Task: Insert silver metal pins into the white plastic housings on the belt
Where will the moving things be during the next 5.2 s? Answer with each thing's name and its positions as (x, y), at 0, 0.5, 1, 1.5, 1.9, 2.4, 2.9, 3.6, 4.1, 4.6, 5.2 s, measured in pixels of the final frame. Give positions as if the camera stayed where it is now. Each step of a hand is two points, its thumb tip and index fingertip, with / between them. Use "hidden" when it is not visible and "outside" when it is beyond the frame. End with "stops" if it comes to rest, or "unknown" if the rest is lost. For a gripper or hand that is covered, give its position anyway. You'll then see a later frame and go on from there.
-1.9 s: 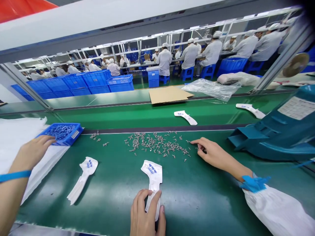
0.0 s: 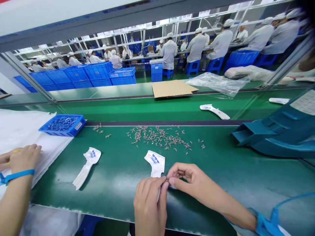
white plastic housing: (157, 167) (146, 181) (133, 184) (136, 180) (137, 174) (137, 164) (177, 108) (204, 114) stops
white plastic housing: (88, 166) (88, 166) (88, 166) (88, 166) (88, 166) (88, 166) (107, 166) (163, 170) (161, 165) (161, 162) (161, 162)
left hand: (163, 186)/(167, 181) (151, 189)/(153, 175) (152, 192)/(153, 178) (154, 192)/(153, 185) (153, 188)/(153, 183) (146, 184)/(148, 174) (107, 182)/(108, 173) (160, 191)/(164, 174) (157, 177)/(158, 163) (167, 182)/(172, 180) (165, 178)/(168, 175)
right hand: (166, 180)/(167, 182) (160, 180)/(162, 187) (158, 178)/(159, 181) (161, 172)/(162, 174) (153, 173)/(158, 168) (154, 171)/(158, 161) (178, 109)/(179, 111) (196, 141)/(194, 143) (193, 142)/(187, 141) (169, 179)/(165, 171) (167, 169)/(168, 173)

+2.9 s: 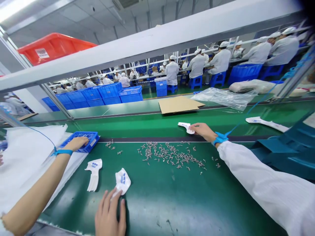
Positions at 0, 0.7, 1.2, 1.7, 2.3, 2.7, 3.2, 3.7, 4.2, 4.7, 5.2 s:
white plastic housing: (187, 127) (214, 136) stops
white plastic housing: (121, 184) (179, 191) (177, 185) (177, 182) (179, 181) (177, 184) (174, 186) stops
left hand: (121, 203)/(122, 192) (178, 217)/(180, 196) (172, 200)/(172, 183) (184, 205)/(190, 203) (182, 201)/(185, 197) (183, 202)/(175, 182) (185, 204)/(175, 183) stops
right hand: (188, 126)/(188, 127) (211, 159)/(209, 161) (208, 160)/(201, 158) (187, 201)/(182, 192) (183, 189)/(185, 195) (183, 188)/(187, 195) (178, 189)/(185, 196) (180, 190)/(185, 196) (180, 190)/(185, 196) (180, 189)/(183, 190) (182, 181)/(187, 184)

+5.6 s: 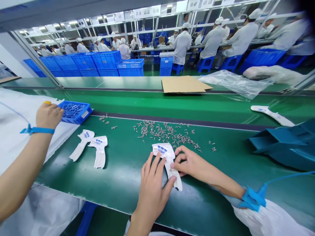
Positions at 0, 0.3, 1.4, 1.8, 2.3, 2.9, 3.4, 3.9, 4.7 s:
white plastic housing: (169, 163) (173, 153) (312, 108) stops
white plastic housing: (99, 151) (99, 151) (156, 170) (164, 174) stops
left hand: (172, 178)/(168, 160) (156, 171)/(153, 153) (158, 195)/(166, 189) (186, 146)/(185, 142) (185, 142)/(187, 148) (185, 144)/(189, 140) (186, 140)/(189, 144) (188, 137)/(180, 153) (186, 139)/(187, 144)
right hand: (169, 166)/(174, 157) (173, 150)/(174, 140) (196, 133)/(194, 135) (188, 144)/(186, 146) (190, 142)/(188, 143) (189, 141)/(188, 144) (192, 143)/(189, 142) (194, 147)/(191, 146) (194, 143)/(191, 144)

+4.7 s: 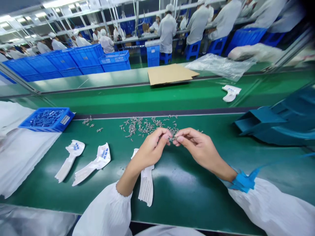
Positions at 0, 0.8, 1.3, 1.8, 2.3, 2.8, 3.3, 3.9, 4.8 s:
white plastic housing: (146, 178) (146, 178) (141, 176) (136, 175) (135, 180) (131, 190) (129, 184) (124, 189) (117, 194)
left hand: (168, 135)/(170, 139) (161, 133)/(164, 133) unknown
right hand: (176, 138)/(174, 138) outside (198, 132)/(196, 132) (170, 156)/(169, 152) (152, 180)/(152, 175) (147, 180)/(150, 183) stops

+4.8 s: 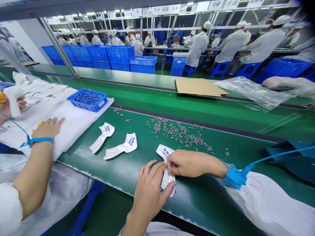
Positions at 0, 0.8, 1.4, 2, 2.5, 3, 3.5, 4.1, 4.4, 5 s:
white plastic housing: (167, 168) (166, 168) (169, 169) (251, 202) (216, 105) (253, 111) stops
white plastic housing: (122, 147) (122, 147) (122, 147) (122, 147) (134, 154) (185, 170) (197, 169) (200, 171) (192, 171) (190, 170)
left hand: (171, 183)/(168, 168) (172, 183)/(169, 166) (170, 182)/(166, 166) (156, 174)/(157, 164) (128, 165)/(127, 156) (177, 188)/(176, 174) (185, 189)/(192, 182) (179, 181)/(185, 178) (184, 188)/(183, 174) (185, 189)/(183, 174)
right hand: (174, 171)/(175, 177) (171, 168)/(173, 172) (176, 170)/(181, 178) (180, 167)/(177, 172) (200, 106)/(199, 107) (213, 157)/(205, 154) (202, 173)/(204, 180) (187, 176)/(190, 182) (190, 176)/(191, 181) (189, 173)/(190, 180)

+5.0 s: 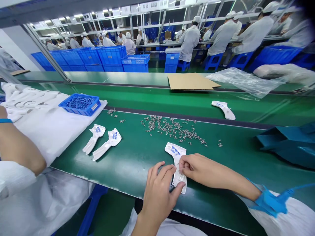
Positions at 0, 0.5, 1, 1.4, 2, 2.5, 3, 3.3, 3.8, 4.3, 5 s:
white plastic housing: (107, 144) (107, 144) (107, 144) (108, 143) (145, 161) (193, 178) stops
white plastic housing: (178, 165) (177, 164) (182, 162) (208, 108) (245, 98) stops
left hand: (180, 184)/(177, 169) (180, 183)/(177, 170) (180, 184)/(178, 169) (123, 151)/(119, 143) (146, 172)/(145, 160) (184, 184)/(181, 167) (196, 193)/(183, 163) stops
right hand: (182, 168)/(184, 174) (182, 169)/(182, 168) (179, 173)/(182, 169) (198, 115)/(200, 116) (217, 137)/(222, 140) (204, 155)/(207, 160) (195, 183)/(200, 191) (195, 183)/(200, 191) (194, 182)/(199, 188) (195, 180)/(200, 183) (196, 181)/(197, 177)

